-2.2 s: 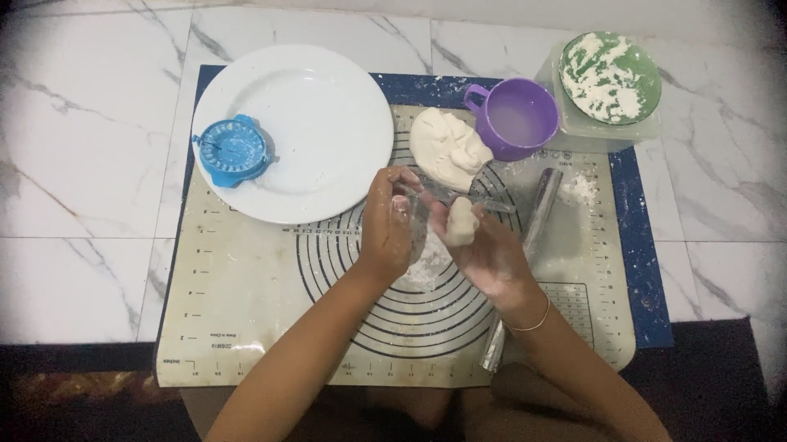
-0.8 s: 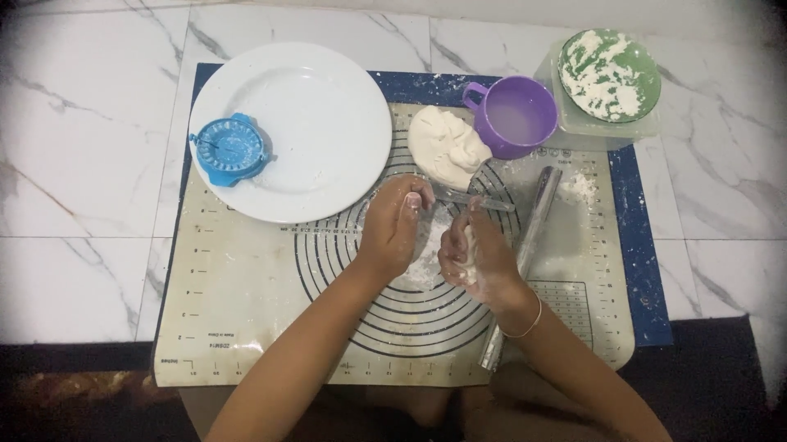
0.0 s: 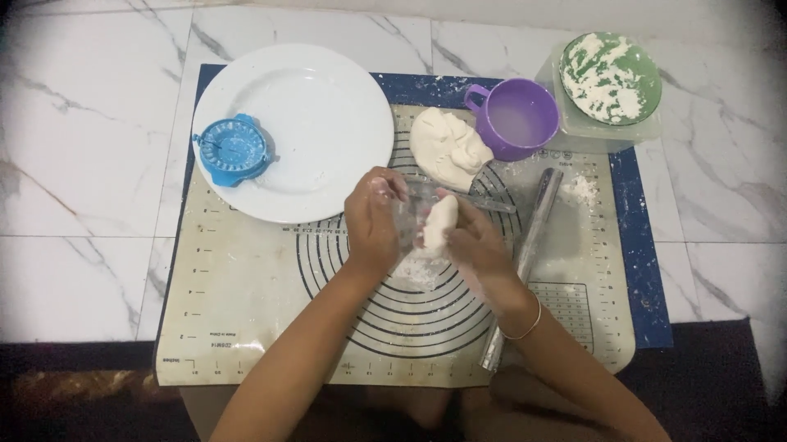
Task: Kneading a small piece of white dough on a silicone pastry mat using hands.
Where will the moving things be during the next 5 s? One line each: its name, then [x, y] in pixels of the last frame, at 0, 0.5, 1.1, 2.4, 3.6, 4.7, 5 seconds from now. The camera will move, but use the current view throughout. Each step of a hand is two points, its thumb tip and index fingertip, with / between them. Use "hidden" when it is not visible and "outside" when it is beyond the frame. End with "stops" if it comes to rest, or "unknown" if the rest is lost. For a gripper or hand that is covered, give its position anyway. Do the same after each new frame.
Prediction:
small piece of white dough: [439, 225] [463, 229] [479, 247] [461, 231] [481, 251] [466, 246] [479, 246]
left hand: [370, 181]/[407, 195] [370, 169]/[402, 187] [380, 167]/[408, 191] [374, 166]/[404, 188] stops
right hand: [442, 237]/[436, 189] [472, 203]/[446, 195] [482, 207]/[474, 236] [465, 208]/[450, 212] [491, 193]/[479, 247] [469, 224]/[453, 217] [521, 192]/[470, 231]

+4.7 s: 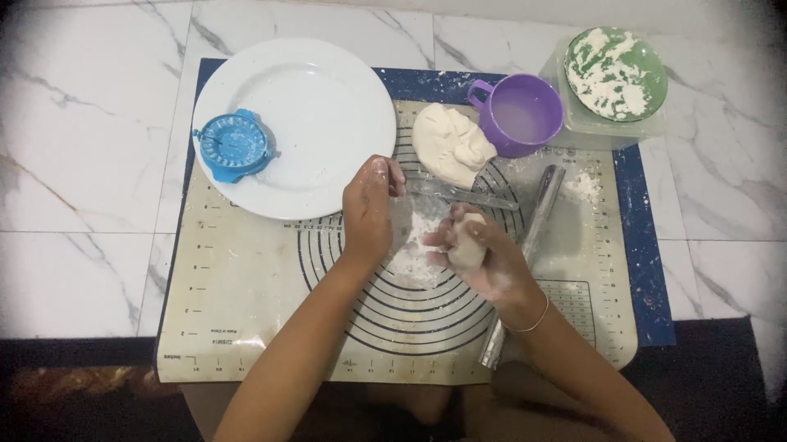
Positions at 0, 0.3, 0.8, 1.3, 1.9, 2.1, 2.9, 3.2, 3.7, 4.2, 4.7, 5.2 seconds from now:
small piece of white dough: [467, 243] [481, 243] [486, 249] [450, 236] [476, 249] [477, 251] [461, 200] [432, 188] [414, 198] [387, 198] [390, 200] [401, 206]
left hand: [371, 161]/[402, 184] [373, 161]/[402, 184] [380, 161]/[403, 187] [380, 159]/[403, 187] [387, 160]/[404, 188] [388, 160]/[405, 186] [424, 177]/[440, 171] [433, 185]/[441, 158] [393, 159]/[421, 157] [352, 143]/[393, 187] [371, 147]/[391, 197] [372, 153]/[428, 156]
right hand: [470, 221]/[454, 214] [524, 189]/[471, 228] [518, 192]/[481, 248] [477, 215]/[448, 218] [492, 192]/[469, 234] [495, 193]/[476, 244] [470, 187]/[470, 167] [433, 205]/[446, 162] [513, 218]/[474, 159] [442, 265]/[437, 246] [440, 260]/[445, 250] [436, 233]/[439, 226]

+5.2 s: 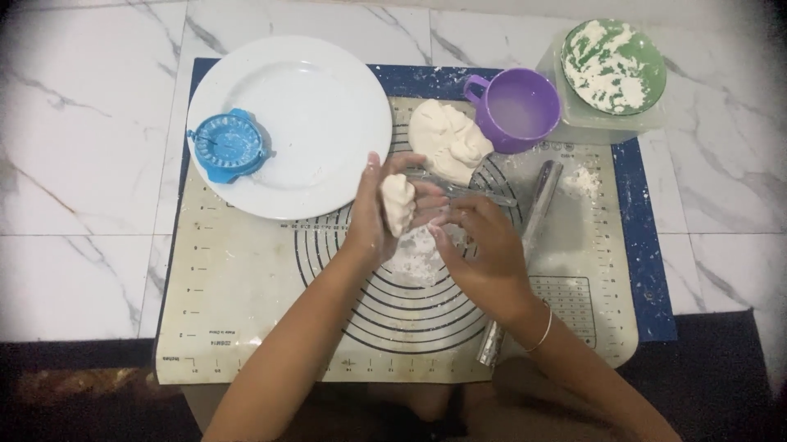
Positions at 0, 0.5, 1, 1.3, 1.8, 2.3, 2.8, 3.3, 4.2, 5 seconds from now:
small piece of white dough: [397, 204] [424, 220] [444, 217] [442, 219] [474, 225] [484, 246] [493, 254] [489, 262] [424, 202] [402, 219]
left hand: [367, 150]/[424, 152] [401, 169]/[468, 165] [336, 147]/[401, 123] [336, 147]/[405, 126] [335, 144]/[408, 126] [339, 145]/[411, 131] [347, 143]/[414, 134] [370, 150]/[430, 146] [397, 162]/[441, 164] [376, 159]/[409, 219]
right hand: [433, 230]/[436, 224] [428, 234]/[443, 191] [451, 227]/[456, 188] [450, 227]/[455, 192] [487, 215]/[460, 184] [530, 192]/[498, 228] [520, 193]/[503, 248] [505, 198]/[496, 260] [430, 229]/[441, 189] [508, 195]/[495, 174]

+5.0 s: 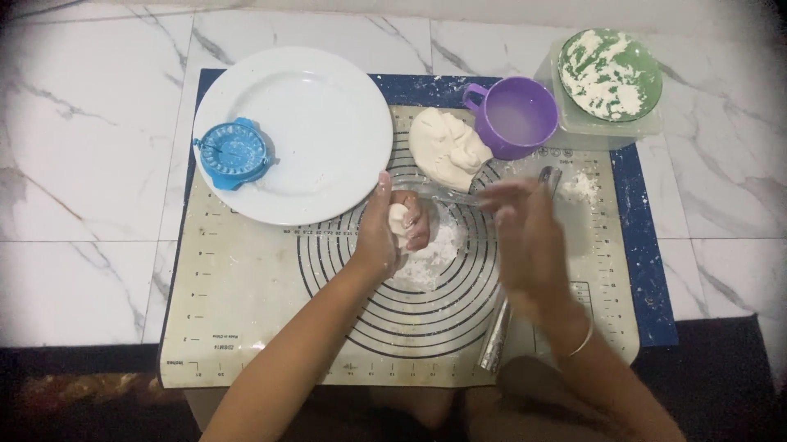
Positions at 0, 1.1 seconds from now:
left hand: [374, 166]/[408, 224] [465, 223]/[442, 211]
right hand: [503, 198]/[490, 178] [594, 107]/[589, 99]

